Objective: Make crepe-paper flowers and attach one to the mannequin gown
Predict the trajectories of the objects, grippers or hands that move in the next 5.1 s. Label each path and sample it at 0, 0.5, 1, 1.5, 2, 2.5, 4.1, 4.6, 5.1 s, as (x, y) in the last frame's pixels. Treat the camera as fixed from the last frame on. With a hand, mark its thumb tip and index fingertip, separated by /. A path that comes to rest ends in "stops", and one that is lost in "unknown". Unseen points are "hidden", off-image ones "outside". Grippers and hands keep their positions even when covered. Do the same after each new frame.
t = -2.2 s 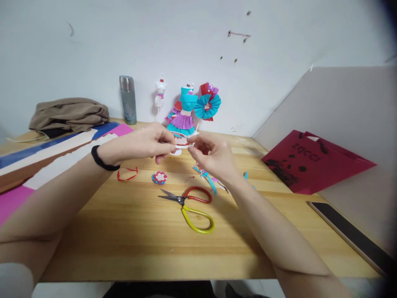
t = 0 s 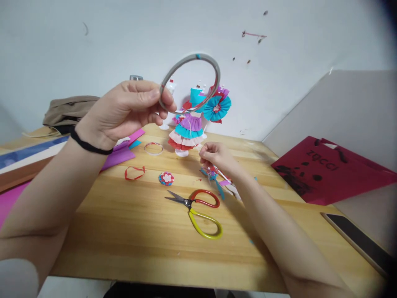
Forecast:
thin white tape roll: (190, 84) (183, 91) (180, 95) (203, 108) (217, 140) (206, 113) (202, 155) (201, 153) (198, 139)
red and yellow scissors: (196, 209) (196, 211) (204, 200) (219, 180) (228, 182) (206, 190) (205, 195) stops
left hand: (168, 93)/(168, 104) (163, 97)/(169, 106) (165, 98)/(170, 104) (189, 114)/(191, 123) (205, 143)/(206, 151) (195, 125)/(193, 134) (188, 142)/(187, 147) (194, 143)/(188, 147) (189, 134)/(185, 137)
right hand: (199, 157)/(204, 158) (204, 217)/(194, 200) unknown

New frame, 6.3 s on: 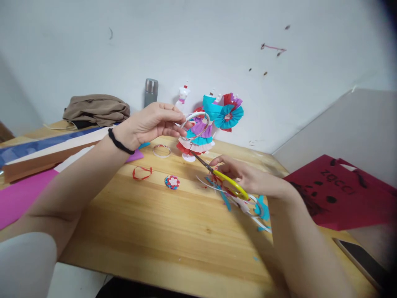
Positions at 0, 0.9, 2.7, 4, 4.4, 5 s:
thin white tape roll: (196, 127) (204, 128) (200, 131) (179, 161) (177, 161) (172, 162)
red and yellow scissors: (220, 175) (231, 162) (211, 193) (199, 201) stops
small piece of white tape: hidden hidden hidden (210, 155) (201, 159) (198, 156)
left hand: (185, 118)/(183, 121) (194, 129)/(191, 132) (195, 137)/(192, 138) (178, 155)/(175, 157) unknown
right hand: (218, 185)/(210, 171) (257, 150)/(204, 159) (201, 194)/(208, 194) (210, 155)/(212, 159) (199, 162)/(203, 165) (197, 162)/(196, 158)

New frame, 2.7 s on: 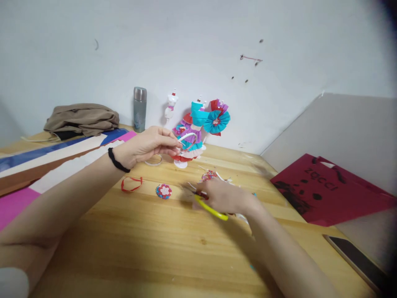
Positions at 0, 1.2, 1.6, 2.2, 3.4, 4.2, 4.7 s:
thin white tape roll: (186, 139) (169, 169) (166, 170) (160, 171) stops
red and yellow scissors: (203, 200) (192, 210) stops
small piece of white tape: hidden (199, 161) (191, 166) (187, 164) (186, 170) stops
left hand: (182, 145)/(180, 146) (168, 163)/(165, 165) unknown
right hand: (194, 202)/(201, 201) (199, 161)/(202, 166) (189, 169)/(194, 172) (187, 170)/(186, 165) (189, 173)/(192, 179) (190, 172)/(192, 179) (188, 174)/(189, 181)

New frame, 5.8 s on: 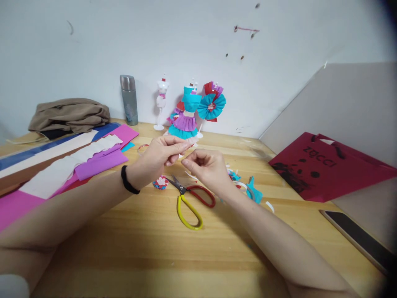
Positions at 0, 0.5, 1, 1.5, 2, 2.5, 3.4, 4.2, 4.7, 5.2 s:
small layered crepe-paper flower: (161, 182) (161, 182) (161, 182) (161, 182) (161, 182) (161, 183) (183, 150) (188, 134) (198, 147) (196, 148)
small piece of white tape: (182, 156) (192, 149) (192, 147) (192, 148) (191, 151) (190, 151) hidden hidden hidden hidden
left hand: (193, 145)/(189, 152) (195, 148)/(186, 155) (194, 147)/(188, 155) (193, 147)/(189, 154) (169, 165)/(166, 170) (161, 177)/(155, 178) (182, 151)/(172, 154) (188, 147)/(186, 142) (185, 150)/(200, 144) (183, 150)/(202, 142)
right hand: (183, 159)/(187, 166) (191, 151)/(192, 156) (194, 152)/(187, 154) (196, 152)/(190, 159) (194, 150)/(194, 159) (192, 152)/(194, 161) (200, 146)/(204, 149) (203, 139)/(205, 146) (204, 146)/(204, 154) (202, 150)/(203, 158)

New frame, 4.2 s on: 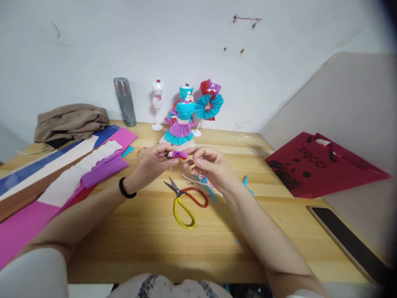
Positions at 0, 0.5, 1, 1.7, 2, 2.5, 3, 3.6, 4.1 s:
small layered crepe-paper flower: (178, 155) (186, 170) (185, 169) (189, 175) (188, 173) (189, 175) (188, 179) (189, 178) (187, 172)
left hand: (180, 161)/(179, 155) (177, 167)/(190, 163) (175, 166)/(192, 160) (177, 170)/(197, 165) (178, 170)/(197, 161) (180, 171)/(193, 170) (181, 172)/(189, 175) (183, 174)/(193, 175) (181, 170)/(192, 169)
right hand: (192, 159)/(196, 162) (193, 165)/(193, 172) (192, 167)/(192, 175) (193, 165)/(197, 173) (192, 169)/(196, 177) (191, 171)/(193, 176) (189, 174)/(192, 177) (193, 176)/(194, 174) (195, 174)/(189, 171)

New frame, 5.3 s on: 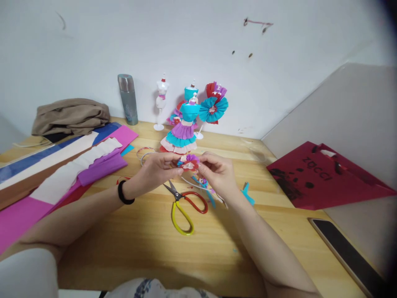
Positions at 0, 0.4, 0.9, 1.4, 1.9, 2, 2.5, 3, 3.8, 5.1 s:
small layered crepe-paper flower: (189, 163) (189, 162) (190, 158) (179, 169) (180, 182) (191, 180) (194, 175) (190, 178) (200, 167) (189, 172)
red string loop: (122, 180) (122, 180) (122, 180) (129, 184) (162, 162) (176, 159) (195, 158) (184, 162) (186, 158) (190, 161)
right hand: (193, 162)/(188, 165) (193, 163)/(190, 163) (192, 160)/(194, 164) (181, 173)/(183, 173) (185, 179)/(180, 180) (198, 176)/(189, 175) (201, 174)/(194, 177) (195, 176)/(192, 182) (200, 167)/(200, 167) (198, 170)/(192, 171)

